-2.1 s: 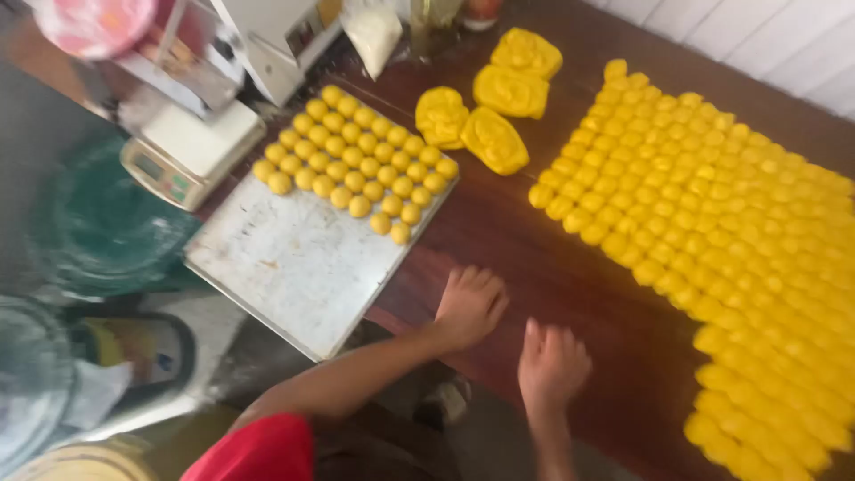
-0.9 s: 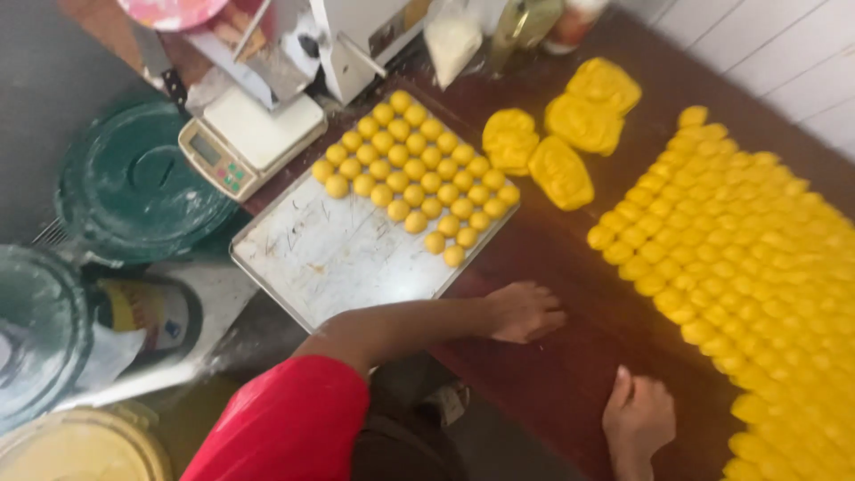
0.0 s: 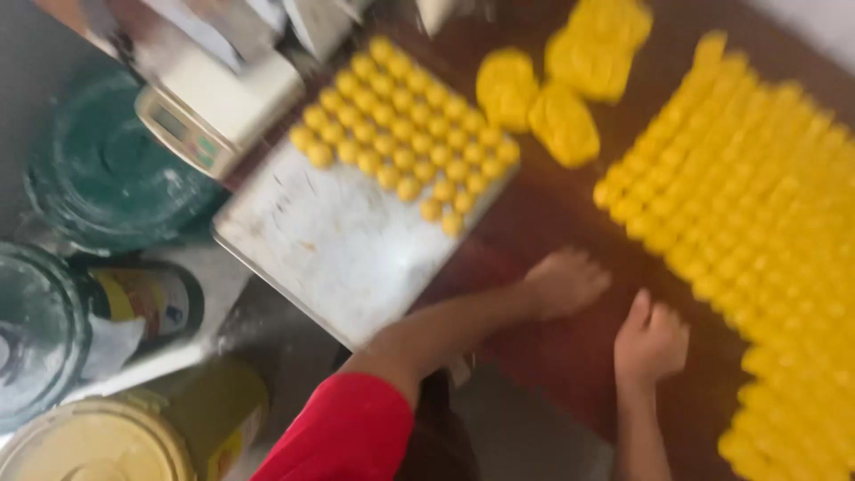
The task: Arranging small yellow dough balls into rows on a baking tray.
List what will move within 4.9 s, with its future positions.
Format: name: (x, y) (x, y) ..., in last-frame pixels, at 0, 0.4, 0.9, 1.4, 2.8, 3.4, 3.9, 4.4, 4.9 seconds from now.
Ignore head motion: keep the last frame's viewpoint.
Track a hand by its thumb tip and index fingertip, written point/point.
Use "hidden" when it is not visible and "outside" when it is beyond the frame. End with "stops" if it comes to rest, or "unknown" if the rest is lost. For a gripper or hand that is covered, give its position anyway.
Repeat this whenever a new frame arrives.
small yellow dough ball: hidden hidden hidden hidden (332, 180) (338, 153) (330, 158) stops
small yellow dough ball: hidden hidden hidden hidden (420, 269) (351, 160) (349, 172) stops
left hand: (591, 291)/(594, 282) (580, 283)/(595, 270) (577, 281)/(587, 268) (578, 266)/(580, 258) (317, 191)/(333, 159) (322, 158)/(338, 134) (423, 214)/(439, 186) (576, 235)/(605, 209) (619, 236)/(654, 198)
right hand: (645, 293)/(647, 319) (652, 280)/(652, 302) (626, 287)/(639, 315) (631, 303)/(643, 325) (406, 272)/(426, 257) (342, 168)/(356, 146) (442, 222)/(459, 200) (600, 332)/(609, 325) (621, 342)/(632, 339)

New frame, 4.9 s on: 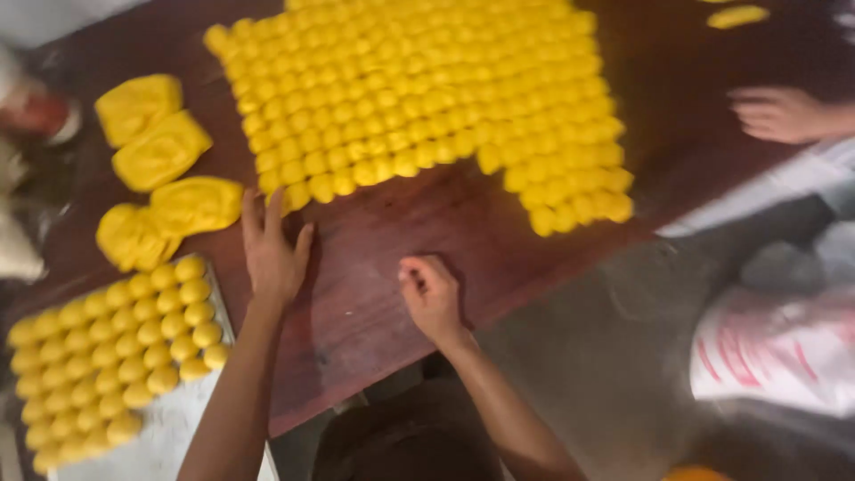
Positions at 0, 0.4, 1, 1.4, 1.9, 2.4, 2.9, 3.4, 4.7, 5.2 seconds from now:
small yellow dough ball: hidden hidden (281, 392) hidden hidden hidden hidden hidden hidden (320, 374)
small yellow dough ball: hidden (558, 215) (449, 339) hidden hidden hidden hidden hidden hidden (409, 282)
left hand: (312, 229)/(284, 191) (313, 410)/(300, 381) (286, 381)/(289, 373) (359, 289)/(349, 287) (339, 263)/(334, 263) (334, 256)/(332, 249) (340, 264)/(335, 264) (349, 271)/(344, 266) (326, 288)/(317, 268) (323, 374)/(312, 358)
right hand: (404, 276)/(406, 265) (542, 219)/(561, 209) (434, 348)/(443, 341) (386, 263)/(400, 259) (366, 250)/(390, 260) (379, 218)/(403, 231) (359, 241)/(380, 249) (362, 236)/(380, 242) (376, 277)/(395, 272) (399, 288)/(402, 268)

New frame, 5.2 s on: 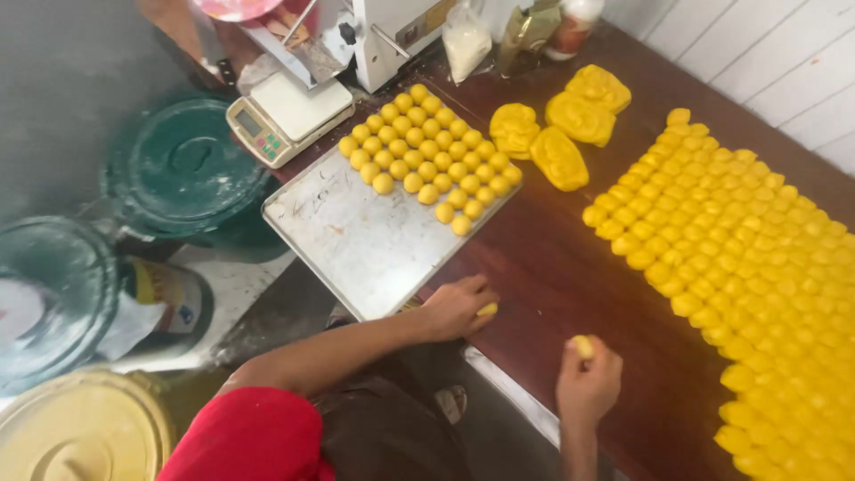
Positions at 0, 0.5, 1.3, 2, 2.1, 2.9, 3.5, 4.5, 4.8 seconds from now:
small yellow dough ball: (488, 309) (393, 200) (393, 184) (389, 191) stops
small yellow dough ball: (583, 347) (470, 274) (416, 201) (405, 204) stops
small yellow dough ball: hidden hidden hidden hidden hidden (642, 362) (479, 313) hidden hidden
small yellow dough ball: hidden hidden hidden hidden hidden (637, 382) (495, 367) (579, 346) hidden
left hand: (493, 312)/(500, 297) (388, 212)/(401, 196) (390, 197)/(402, 176) (412, 198)/(420, 184) (457, 215)/(463, 204) (632, 361)/(652, 362) (486, 312)/(497, 314) (537, 287)/(536, 280) (529, 291)/(529, 287)
right hand: (582, 342)/(600, 337) (459, 271)/(478, 270) (406, 205)/(417, 198) (592, 399)/(591, 407) (629, 409)/(632, 416) (646, 405)/(648, 410) (504, 374)/(514, 366) (605, 313)/(606, 332) (602, 334)/(606, 344)

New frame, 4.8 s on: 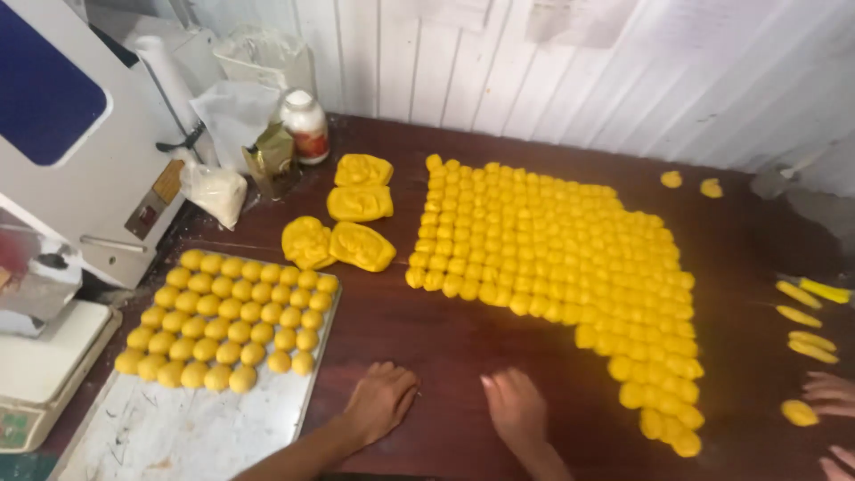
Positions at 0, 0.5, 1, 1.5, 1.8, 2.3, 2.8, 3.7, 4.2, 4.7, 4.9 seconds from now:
small yellow dough ball: hidden hidden hidden hidden hidden hidden hidden hidden (302, 387) (295, 390) (326, 397)
small yellow dough ball: hidden hidden hidden hidden hidden hidden (501, 376) (276, 388) (280, 387) stops
left hand: (410, 379)/(408, 375) (424, 392)/(431, 376) (433, 374)/(431, 370) (439, 369)/(442, 358) (428, 373)/(432, 362) (420, 360)/(416, 354) (411, 380)/(414, 362) (262, 396)/(263, 375) (220, 402)/(232, 371) (234, 400)/(243, 373) (260, 400)/(272, 381)
right hand: (485, 379)/(494, 384) (484, 362)/(499, 370) (480, 372)/(497, 380) (483, 340)/(491, 357) (488, 352)/(503, 366) (475, 353)/(493, 362) (500, 380)/(493, 359) (276, 404)/(284, 380) (283, 400)/(302, 375) (278, 402)/(290, 375) (280, 401)/(292, 376)

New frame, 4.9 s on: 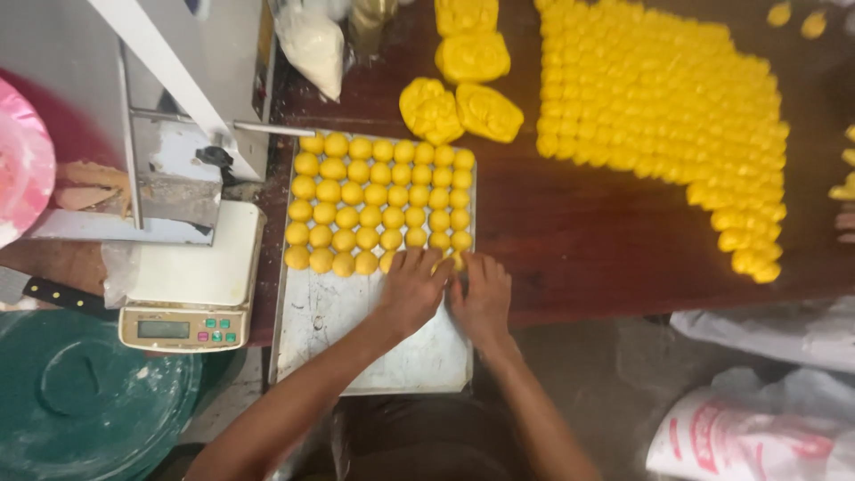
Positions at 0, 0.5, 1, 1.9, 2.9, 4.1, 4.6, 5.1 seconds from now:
small yellow dough ball: hidden hidden hidden (744, 237) (621, 289) hidden hidden hidden
left hand: (437, 278)/(447, 260) (429, 273)/(422, 229) (476, 264)/(483, 218) (725, 252)/(745, 237) (529, 302)/(521, 298) (564, 265)/(555, 252) (573, 272)/(572, 260) (565, 243)/(558, 240)
right hand: (453, 276)/(463, 253) (435, 259)/(438, 222) (490, 292)/(517, 262) (608, 277)/(638, 253) (640, 285)/(645, 282) (579, 250)/(595, 258) (591, 227)/(604, 241) (592, 231)/(607, 247)

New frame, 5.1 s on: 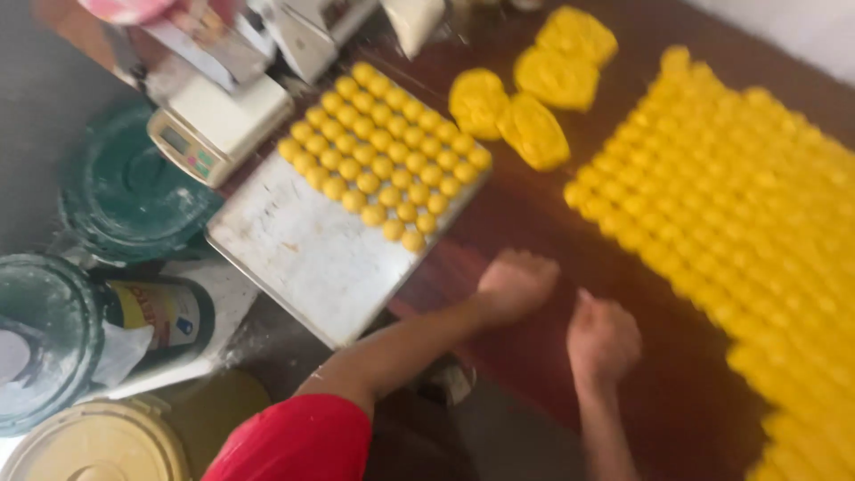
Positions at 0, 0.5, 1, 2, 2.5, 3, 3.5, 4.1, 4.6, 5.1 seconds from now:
small yellow dough ball: hidden hidden hidden (275, 179) (289, 164) hidden hidden hidden (270, 166) (270, 166)
small yellow dough ball: hidden hidden hidden (344, 238) (298, 174) hidden hidden hidden (286, 180) (286, 180)
small yellow dough ball: hidden hidden hidden hidden hidden hidden (764, 345) (549, 342) (443, 306) (464, 313)
small yellow dough ball: hidden hidden hidden hidden hidden hidden (771, 369) (551, 371) (538, 405) hidden
left hand: (549, 288)/(544, 282) (551, 272)/(549, 263) (531, 283)/(531, 274) (270, 191)/(268, 168) (275, 177)/(278, 149) (313, 186)/(304, 145) (720, 386)/(764, 378) (541, 336)/(560, 328) (453, 306)/(450, 294) (526, 329)/(523, 319)
right hand: (588, 297)/(596, 326) (577, 278)/(591, 301) (588, 303)/(601, 322) (328, 244)/(335, 219) (277, 178)/(277, 152) (531, 370)/(557, 367) (630, 415)/(653, 415) (620, 402)/(650, 409) (547, 403)/(562, 399) (573, 320)/(582, 341)

